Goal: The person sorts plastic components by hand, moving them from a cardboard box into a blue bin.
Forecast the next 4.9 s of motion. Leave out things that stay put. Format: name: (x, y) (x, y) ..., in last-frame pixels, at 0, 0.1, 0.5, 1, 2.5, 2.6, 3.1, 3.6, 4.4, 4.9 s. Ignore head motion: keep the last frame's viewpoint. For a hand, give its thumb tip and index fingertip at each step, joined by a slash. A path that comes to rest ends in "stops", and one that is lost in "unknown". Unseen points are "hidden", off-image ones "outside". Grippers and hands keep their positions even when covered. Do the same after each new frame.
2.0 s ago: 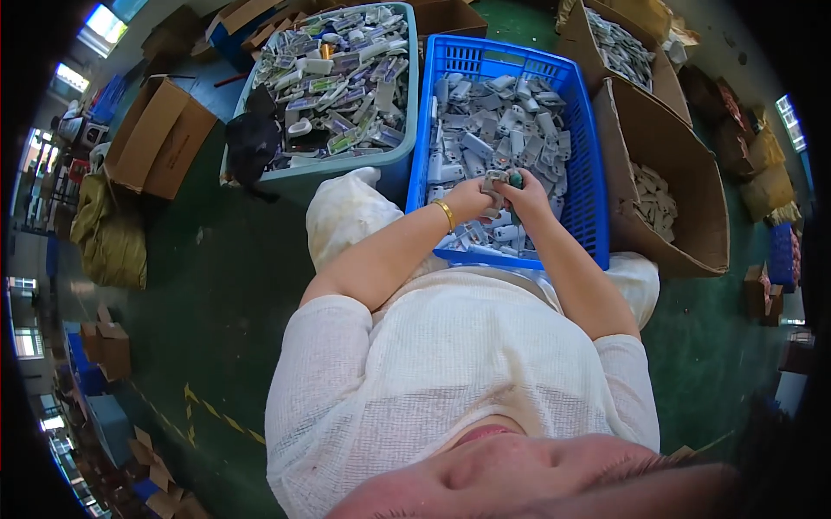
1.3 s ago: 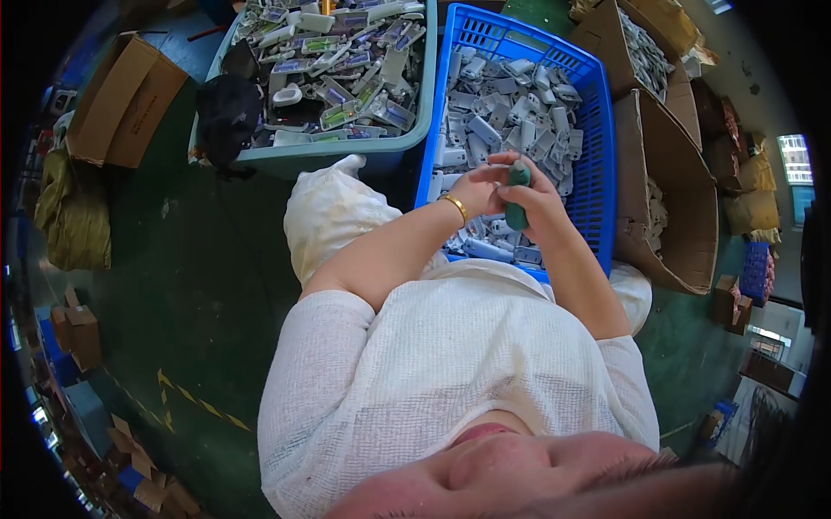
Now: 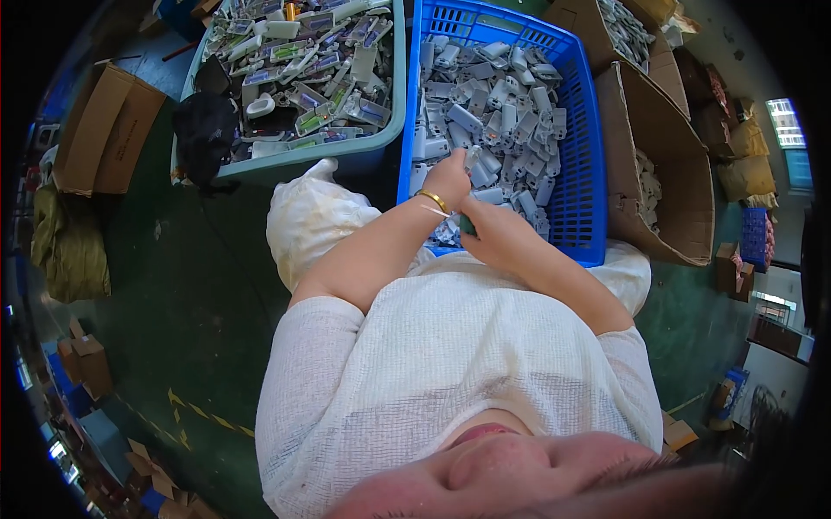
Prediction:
green-handled screwdrivers: (465, 224) (449, 239) (482, 201) (500, 204) (477, 202) (476, 201) (514, 180) (662, 172) (571, 173) (506, 179)
white plastic casing: (473, 162) (476, 165) (484, 168) (472, 155) (460, 161) (458, 161) (488, 181) (673, 203) hidden hidden
left hand: (465, 172)/(464, 161) (463, 176)/(465, 163) (478, 181)/(475, 163) (474, 166)/(474, 157) (462, 171)/(461, 167) (461, 170)/(457, 167) (473, 201)/(480, 169) (448, 157)/(443, 148) (455, 162)/(455, 158) (489, 189)/(474, 163)
right hand: (467, 233)/(470, 217) (455, 248)/(457, 231) (476, 212)/(482, 194) (498, 209)/(491, 178) (480, 205)/(473, 181) (478, 201)/(472, 176) (501, 174)/(503, 170) (653, 161)/(670, 166) (484, 212)/(483, 201) (490, 184)/(489, 176)

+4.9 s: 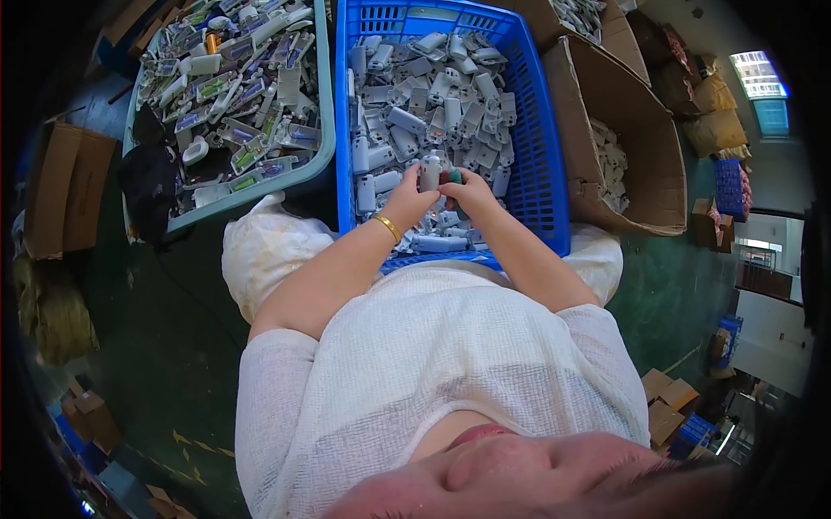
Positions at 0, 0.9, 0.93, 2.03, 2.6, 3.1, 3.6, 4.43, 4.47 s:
green-handled screwdrivers: (454, 179) (438, 204) (438, 204) (436, 198) (578, 145) (479, 175) (468, 184) (444, 203) (443, 203)
white plastic casing: (430, 174) (414, 170) (413, 170) (406, 164) (544, 130) hidden hidden hidden hidden
left hand: (438, 193)/(420, 166) (417, 177)/(419, 171) (416, 177)/(417, 171) (408, 172)/(405, 166) (431, 187)/(414, 154) (410, 181)/(403, 170) (410, 181)/(408, 173) (414, 177)/(416, 168) (414, 177)/(416, 168)
right hand: (438, 188)/(437, 179) (436, 205)/(429, 186) (435, 205)/(428, 185) (429, 196)/(428, 177) (565, 131)/(573, 125) (484, 183)/(476, 168) (462, 216)/(455, 211) (440, 200)/(434, 179) (439, 202)/(432, 182)

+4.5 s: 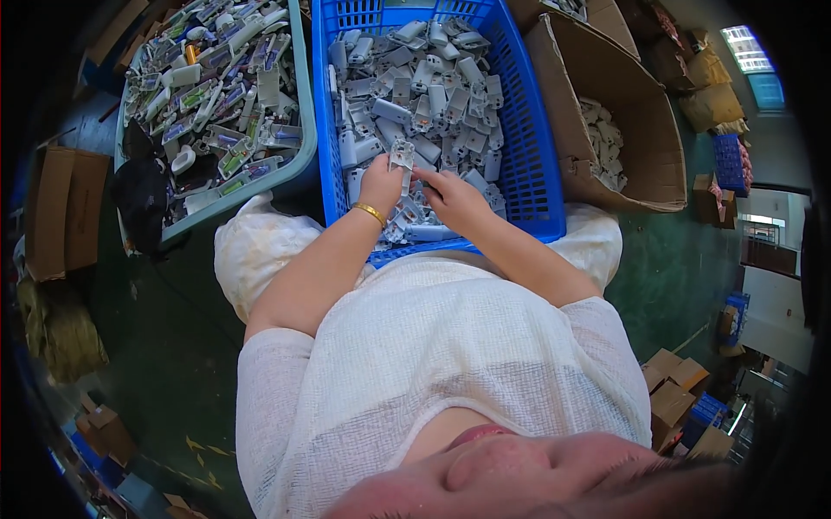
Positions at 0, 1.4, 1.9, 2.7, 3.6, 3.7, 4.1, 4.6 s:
green-handled screwdrivers: (434, 191) (426, 190) (424, 191) (421, 192) (533, 127) (587, 114) (467, 149) (460, 158)
white plastic casing: (401, 161) (397, 156) (395, 156) (395, 160) (496, 126) (554, 100) hidden hidden
left hand: (403, 167)/(405, 157) (396, 167)/(399, 159) (394, 166)/(398, 160) (395, 167)/(395, 161) (425, 179)/(410, 144) (417, 171)/(401, 143) (363, 143)/(365, 139) (370, 143)/(375, 140)

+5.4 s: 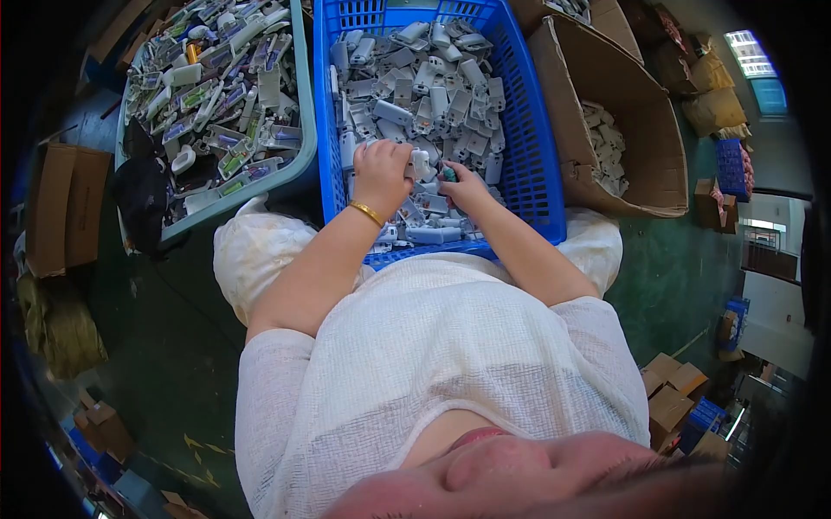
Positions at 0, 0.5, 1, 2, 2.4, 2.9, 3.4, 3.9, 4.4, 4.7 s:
green-handled screwdrivers: (448, 175) (438, 189) (422, 192) (415, 190) (448, 167) (642, 123) (544, 139) (447, 165) (439, 182) (435, 190)
white plastic casing: (419, 165) (402, 157) (396, 155) (390, 155) (426, 170) (629, 107) hidden hidden hidden hidden
left hand: (409, 174)/(410, 149) (404, 162)/(406, 151) (399, 165)/(402, 155) (389, 164)/(391, 153) (418, 190)/(416, 151) (398, 160)/(389, 144) (384, 156)/(381, 149) (403, 163)/(385, 157) (405, 166)/(408, 153) (403, 169)/(406, 159)
right hand: (434, 187)/(436, 164) (430, 192)/(421, 166) (421, 192)/(412, 171) (415, 191)/(407, 170) (431, 164)/(435, 159) (619, 113)/(638, 103) (436, 236)/(430, 223) (425, 179)/(434, 168) (429, 181)/(427, 163) (429, 190)/(420, 174)

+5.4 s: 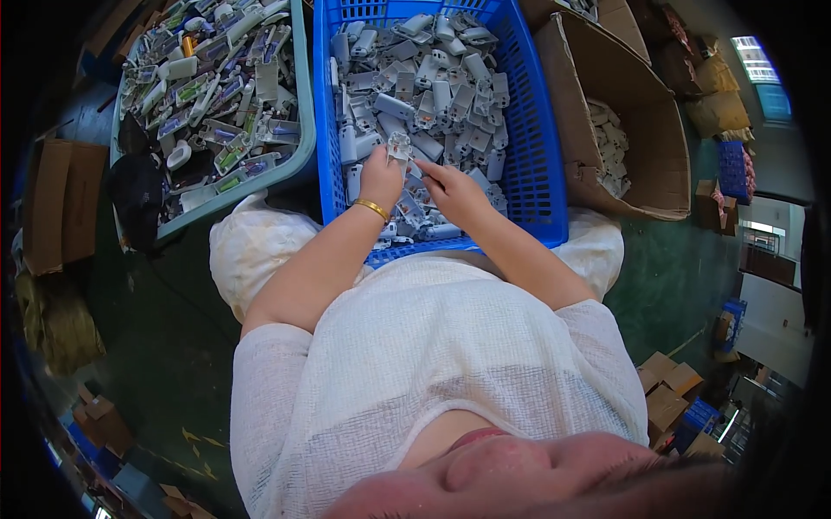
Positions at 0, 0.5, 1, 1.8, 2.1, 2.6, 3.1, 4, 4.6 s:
green-handled screwdrivers: (435, 184) (434, 187) (423, 182) (654, 121) (456, 170) (461, 184) (465, 200) (442, 183) (432, 179)
white plastic casing: (399, 151) (404, 154) (393, 151) (643, 100) hidden hidden hidden hidden hidden
white plastic casing: hidden hidden hidden hidden hidden hidden (442, 176) (414, 149) (406, 152)
left hand: (397, 159)/(400, 148) (406, 162)/(403, 151) (394, 162)/(393, 150) (390, 146)/(377, 138) (376, 144)/(374, 140) (385, 144)/(386, 141) (426, 188)/(439, 152) (412, 156)/(417, 147) (406, 160)/(411, 150)
right hand: (429, 180)/(420, 163) (432, 186)/(420, 167) (419, 183)/(413, 163) (639, 110)/(658, 104) (458, 179)/(455, 162) (425, 210)/(426, 200) (437, 181)/(433, 188) (435, 189)/(429, 165) (429, 184)/(425, 162)

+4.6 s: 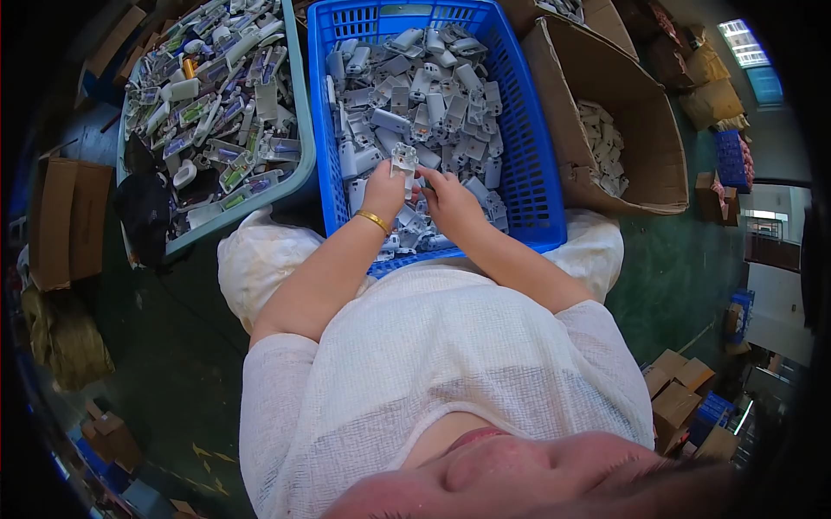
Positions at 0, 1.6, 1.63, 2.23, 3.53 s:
green-handled screwdrivers: (428, 189) (425, 197) (424, 197) (431, 195) (558, 127)
white plastic casing: (403, 165) (400, 166) (398, 166) (400, 166) (520, 119)
left hand: (403, 172)/(408, 163) (400, 176)/(403, 168) (399, 176)/(402, 168) (399, 176)/(401, 166) (425, 189)/(407, 152)
right hand: (427, 195)/(421, 173) (423, 200)/(416, 181) (422, 200)/(415, 180) (427, 199)/(417, 180) (542, 116)/(552, 110)

